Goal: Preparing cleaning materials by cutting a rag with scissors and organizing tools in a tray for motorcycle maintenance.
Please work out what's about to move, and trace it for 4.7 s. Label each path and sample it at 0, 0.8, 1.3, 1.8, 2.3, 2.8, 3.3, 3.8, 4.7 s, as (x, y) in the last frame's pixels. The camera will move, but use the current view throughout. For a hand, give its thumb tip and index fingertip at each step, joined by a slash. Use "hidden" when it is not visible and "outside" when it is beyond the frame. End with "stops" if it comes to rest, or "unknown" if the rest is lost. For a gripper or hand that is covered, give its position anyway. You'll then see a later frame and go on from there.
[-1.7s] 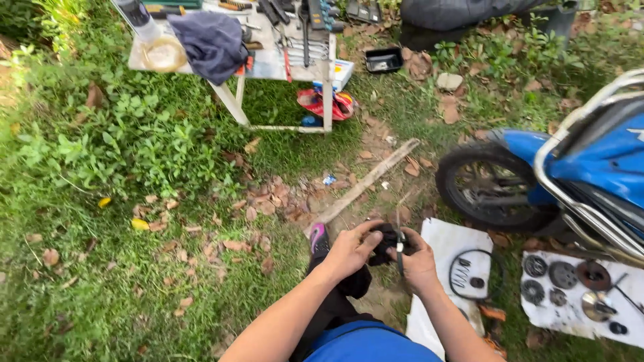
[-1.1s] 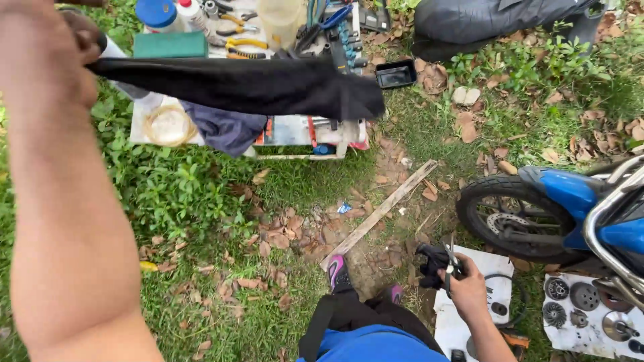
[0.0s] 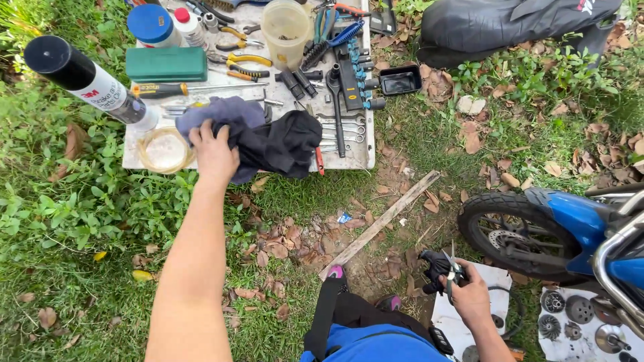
large black rag: (277, 144) (262, 135) (272, 122) stops
small black rag piece: (435, 270) (473, 220) (444, 139) (439, 107) (403, 95) hidden hidden hidden hidden
scissors: (453, 273) (496, 222) (460, 135) (436, 109) (401, 93) (374, 97) (407, 107) (425, 149) (207, 233)
black plastic tray: (399, 79) (399, 79) (399, 79) (399, 79) (399, 79) (399, 79) (414, 77) (459, 100) (214, 171)
left hand: (233, 148)/(223, 127) (293, 138)/(287, 104) (440, 128)/(436, 133) (444, 96)/(441, 104) (403, 95)/(399, 100) (380, 95)/(374, 97) (414, 107)/(411, 103) (437, 138)/(430, 147) (179, 201)/(198, 200)
right hand: (441, 280)/(451, 265) (481, 225)/(492, 212) (453, 139)/(456, 128) (440, 113)/(445, 112) (405, 97)/(402, 90) (420, 101)/(427, 103) (430, 107)/(432, 110) (469, 136)/(471, 137) (284, 138)/(290, 129)

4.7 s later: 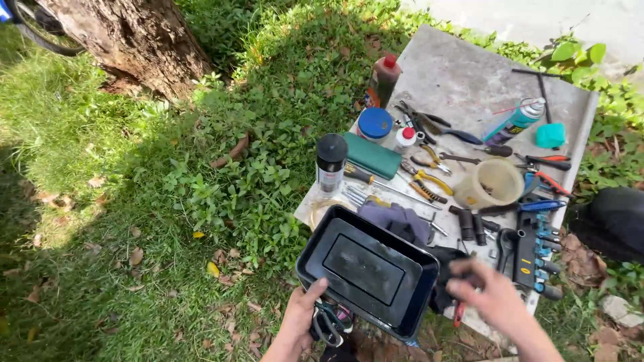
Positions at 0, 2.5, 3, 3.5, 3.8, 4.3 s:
scissors: (330, 322) hidden hidden (316, 337) (298, 328) (283, 299)
black plastic tray: (367, 271) hidden hidden (352, 282) (335, 275) (328, 262)
blue-handled wire brush: (533, 206) (533, 206) (521, 203) (599, 208) (531, 252) (470, 269)
right hand: (449, 284)/(451, 272) (537, 237)/(540, 227) (533, 214)/(530, 202) (581, 230)/(584, 226) (504, 270)/(510, 267) (453, 300)/(461, 298)

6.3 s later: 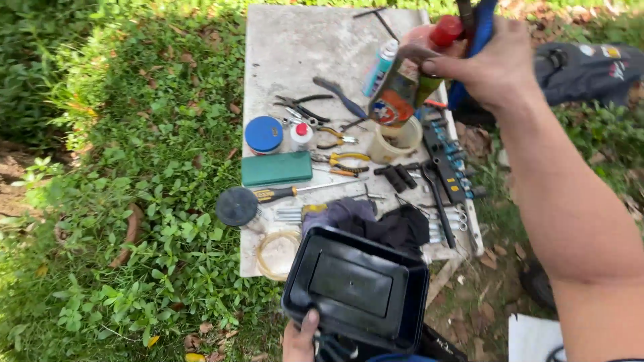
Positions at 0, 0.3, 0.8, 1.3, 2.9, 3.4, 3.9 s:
small black rag piece: hidden hidden (456, 329) (454, 313) hidden hidden hidden
scissors: (330, 349) (398, 313) (468, 327) (461, 304) hidden hidden hidden
black plastic tray: (356, 290) (437, 267) (506, 299) (492, 273) hidden hidden hidden
blue-handled wire brush: (479, 35) outside outside (596, 295) hidden hidden hidden
orange-handled paintbrush: (466, 18) outside (637, 315) (562, 282) hidden hidden hidden
red-capped bottle of dark liquid: (411, 75) (555, 228) (563, 309) (509, 286) hidden hidden hidden
teal spray can with red straw: (380, 68) (380, 68) (380, 68) (380, 68) (366, 67) (586, 226) outside
left hand: (320, 305)/(322, 307) (396, 270)/(396, 269) (464, 288)/(457, 295) (454, 275)/(453, 278) unknown
right hand: (428, 63)/(460, 37) (589, 229)/(621, 219) (581, 332)/(617, 320) (519, 307)/(555, 276) (362, 64)/(384, 45) (575, 245)/(632, 232) outside

